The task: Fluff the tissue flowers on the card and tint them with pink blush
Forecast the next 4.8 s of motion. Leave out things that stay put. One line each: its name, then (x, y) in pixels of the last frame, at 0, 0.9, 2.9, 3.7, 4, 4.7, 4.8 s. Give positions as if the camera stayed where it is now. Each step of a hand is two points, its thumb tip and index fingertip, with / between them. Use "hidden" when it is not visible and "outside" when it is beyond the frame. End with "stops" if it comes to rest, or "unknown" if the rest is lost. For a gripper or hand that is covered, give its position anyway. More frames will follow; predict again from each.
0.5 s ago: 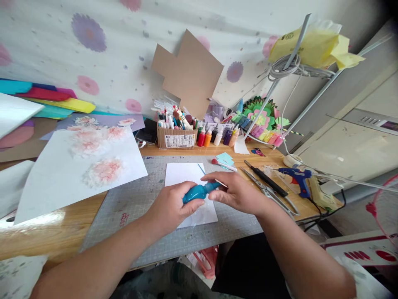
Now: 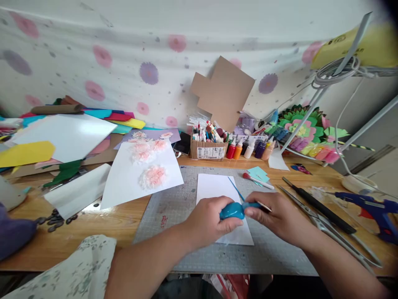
blue paint bottle: (235, 211) (258, 265) (248, 150) stops
white paint bottle: (249, 149) (249, 149) (259, 150) (244, 210) (243, 211) (238, 209) (237, 210)
flat wooden stick: (264, 206) outside hidden (279, 193) (276, 196) (273, 200) (272, 200)
left hand: (244, 221)/(235, 215) (273, 293)/(256, 262) unknown
right hand: (243, 210)/(244, 212) (270, 277)/(263, 259) (260, 145)/(263, 145) (250, 211)/(250, 204) (250, 214)/(251, 207) (250, 214)/(242, 199) (250, 215)/(243, 202)

